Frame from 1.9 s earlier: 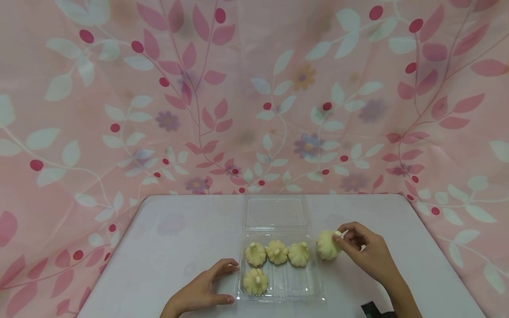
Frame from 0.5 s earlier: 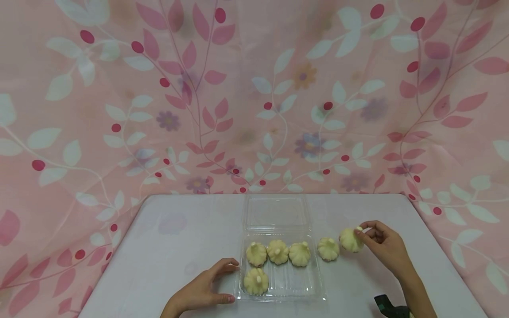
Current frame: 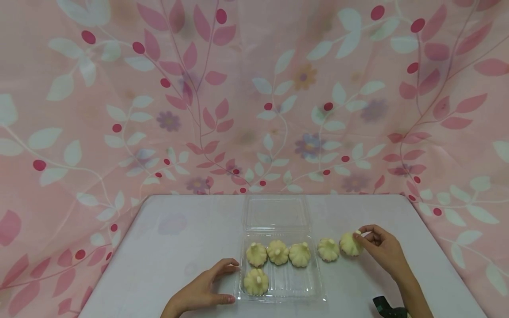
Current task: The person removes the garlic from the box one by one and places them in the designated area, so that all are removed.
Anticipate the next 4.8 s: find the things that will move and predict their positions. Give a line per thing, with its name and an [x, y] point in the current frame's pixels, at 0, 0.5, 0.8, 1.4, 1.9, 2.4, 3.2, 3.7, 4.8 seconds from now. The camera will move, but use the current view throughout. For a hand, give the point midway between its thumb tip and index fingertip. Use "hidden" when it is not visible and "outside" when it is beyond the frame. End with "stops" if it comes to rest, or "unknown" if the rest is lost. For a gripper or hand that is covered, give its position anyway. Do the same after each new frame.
right hand: [357, 234] [353, 237] [352, 239] [352, 239] [350, 238] [338, 243] [316, 251] [304, 258] [283, 269]

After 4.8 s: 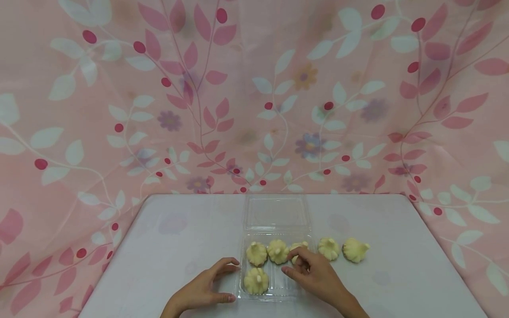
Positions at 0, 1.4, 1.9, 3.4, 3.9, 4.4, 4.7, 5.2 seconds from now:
white garlic bulb: [256, 281] [256, 281] [256, 281] [256, 281] [262, 277] [271, 272] [279, 266] [295, 256]
right hand: [283, 268] [264, 282] [259, 285] [258, 275] [263, 273] [273, 266] [283, 259] [300, 248]

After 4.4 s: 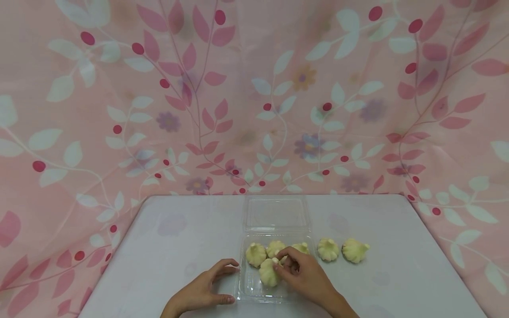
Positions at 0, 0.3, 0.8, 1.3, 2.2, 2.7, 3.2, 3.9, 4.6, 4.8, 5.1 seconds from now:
white garlic bulb: [270, 273] [278, 267] [294, 257] [314, 245] [351, 229] [365, 228] [373, 232] [379, 239] [378, 248] stops
right hand: [273, 267] [282, 260] [299, 249] [322, 238] [362, 222] [376, 221] [385, 224] [388, 230] [385, 239] [383, 241] [382, 242]

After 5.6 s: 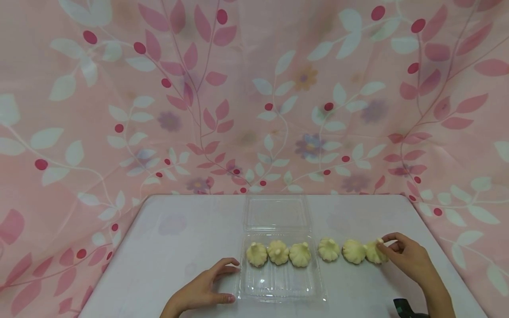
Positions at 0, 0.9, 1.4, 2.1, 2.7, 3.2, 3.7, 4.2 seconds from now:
right hand: [380, 244] [381, 242] [371, 237] [350, 236] [337, 239] [324, 242] [316, 245] [311, 246]

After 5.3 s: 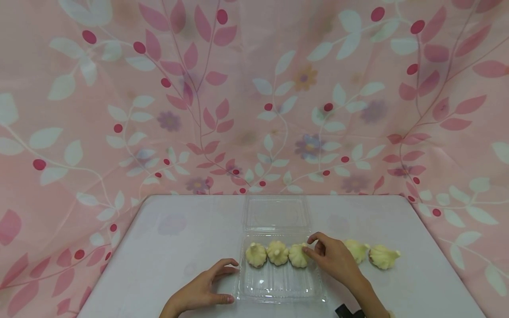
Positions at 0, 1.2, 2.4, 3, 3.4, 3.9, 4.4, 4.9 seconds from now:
white garlic bulb: [299, 255] [299, 255] [307, 249] [316, 246] [323, 247] [328, 249] [333, 252] [335, 255]
right hand: [303, 250] [302, 253] [312, 245] [323, 241] [331, 242] [339, 243] [343, 246] [344, 250]

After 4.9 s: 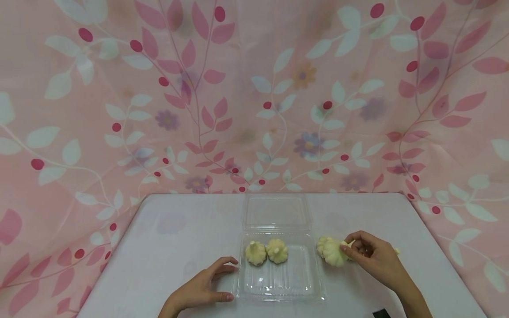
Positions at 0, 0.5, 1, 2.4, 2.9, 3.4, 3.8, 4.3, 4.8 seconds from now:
white garlic bulb: [334, 254] [333, 261] [334, 267] [338, 271] stops
right hand: [343, 248] [340, 254] [341, 259] [344, 268] [341, 267] [342, 266] [339, 260] [327, 256] [315, 254]

